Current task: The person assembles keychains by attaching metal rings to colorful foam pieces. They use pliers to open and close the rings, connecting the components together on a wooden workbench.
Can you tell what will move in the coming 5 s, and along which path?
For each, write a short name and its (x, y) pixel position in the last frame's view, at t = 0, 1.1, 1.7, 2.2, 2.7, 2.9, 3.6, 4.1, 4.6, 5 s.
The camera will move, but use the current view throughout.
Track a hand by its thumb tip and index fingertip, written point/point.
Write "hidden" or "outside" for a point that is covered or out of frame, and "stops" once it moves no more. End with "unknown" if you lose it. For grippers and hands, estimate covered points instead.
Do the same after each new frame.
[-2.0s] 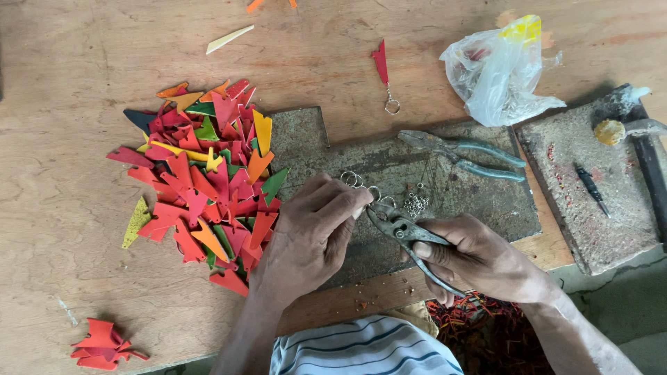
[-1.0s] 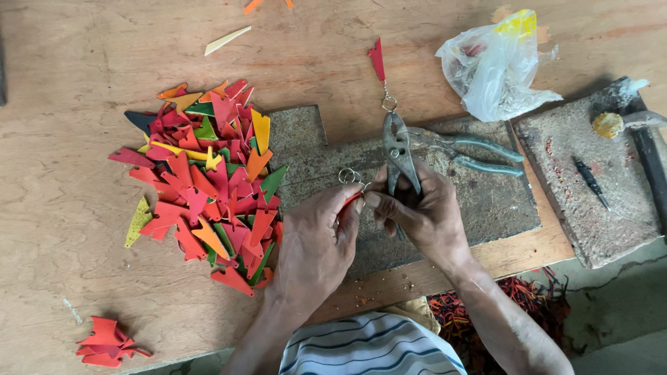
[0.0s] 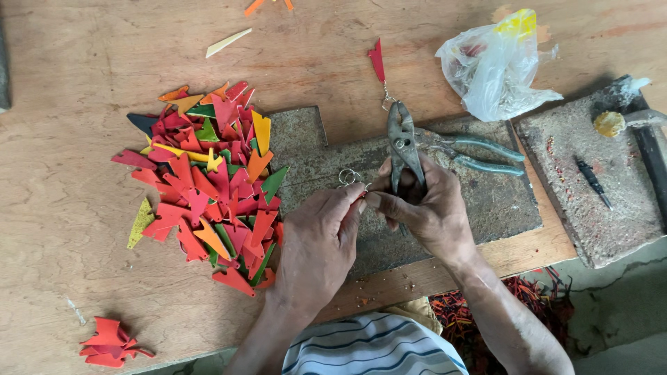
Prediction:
gray metal slip-joint pliers: (404, 149) (400, 153) (393, 149) (413, 185) (399, 196) (396, 197) (394, 198) (394, 200) (391, 198) (388, 196)
left hand: (360, 205)/(360, 187) (361, 226)/(363, 210) (366, 224)/(367, 201) (361, 222)/(353, 199) (367, 227)/(357, 201) (369, 226)/(357, 201) (372, 238)/(363, 208) (370, 237)/(364, 209) (369, 232)/(361, 207) (366, 231)/(357, 203)
right hand: (371, 201)/(383, 177) (380, 214)/(388, 186) (378, 213)/(383, 180) (413, 187)/(400, 177) (382, 187)/(386, 167) (371, 187)/(384, 168) (367, 182)/(381, 170) (370, 179)/(382, 173) (368, 184)/(376, 176) (362, 181)/(370, 172)

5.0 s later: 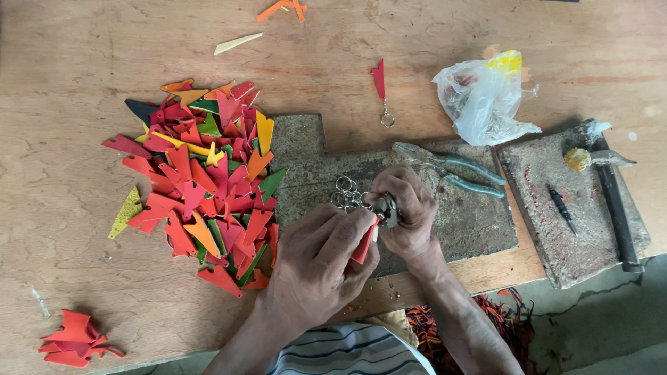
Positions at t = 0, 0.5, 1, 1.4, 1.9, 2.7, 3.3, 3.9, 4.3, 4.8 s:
gray metal slip-joint pliers: (387, 210) (387, 210) (386, 211) (401, 181) (401, 174) (372, 237) (373, 224) stops
red foam keychain piece: (364, 243) (362, 243) (361, 243) (347, 235) (347, 235) (301, 193) (320, 188) (321, 145) (323, 151) (323, 151)
metal key ring with chain: hidden hidden hidden (354, 197) (357, 199) (320, 208) (346, 203) (365, 163) (367, 150) (368, 151)
left hand: (373, 240)/(371, 211) (372, 239)/(369, 211) (371, 240)/(367, 210) (354, 227)/(350, 205) (352, 229)/(349, 203) (314, 196)/(316, 178) (324, 188)/(336, 173) (327, 154)/(329, 150) (323, 157)/(323, 152) (322, 158)/(322, 152)
right hand: (365, 194)/(375, 186) (361, 199)/(374, 191) (362, 197)/(373, 191) (377, 194)/(367, 183) (374, 211)/(367, 207) (375, 244)/(373, 229) (367, 226)/(370, 197) (374, 164)/(366, 153) (377, 147)/(371, 153) (376, 147)/(370, 148)

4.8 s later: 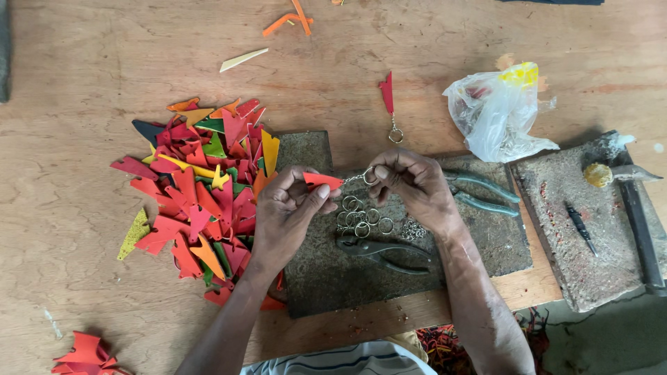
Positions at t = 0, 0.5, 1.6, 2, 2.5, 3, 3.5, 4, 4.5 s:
red foam keychain piece: (323, 180) (323, 182) (320, 209) (344, 144) (374, 64) (369, 100) stops
metal key ring with chain: (370, 176) (371, 176) (365, 182) (396, 135) (383, 76) (383, 123) stops
left hand: (322, 186)/(322, 179) (323, 188)/(322, 173) (345, 205)/(349, 199) (343, 201)/(342, 184) (339, 203)/(339, 185) (329, 197)/(326, 190) (349, 218)/(354, 206) (363, 243)/(368, 230) (361, 235)/(363, 223)
right hand: (379, 171)/(372, 171) (379, 169)/(372, 169) (373, 181)/(364, 170) (405, 132)/(395, 125) (385, 75)/(380, 70) (393, 163)/(388, 158) (365, 265)/(374, 238) stops

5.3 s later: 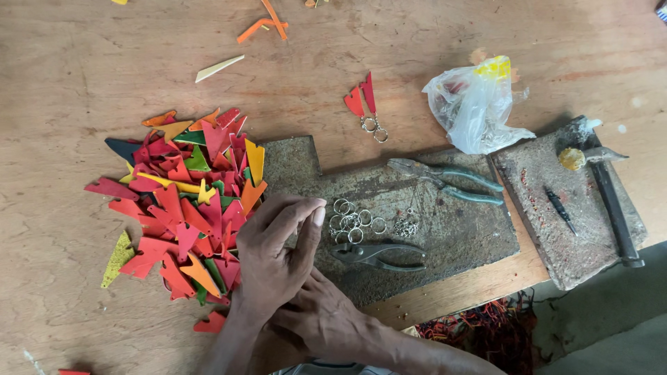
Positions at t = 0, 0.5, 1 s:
left hand: (319, 212)/(319, 202) (316, 208)/(318, 199) (355, 231)/(353, 221)
right hand: (282, 337)/(264, 314) (287, 325)/(275, 311) (362, 237)/(361, 230)

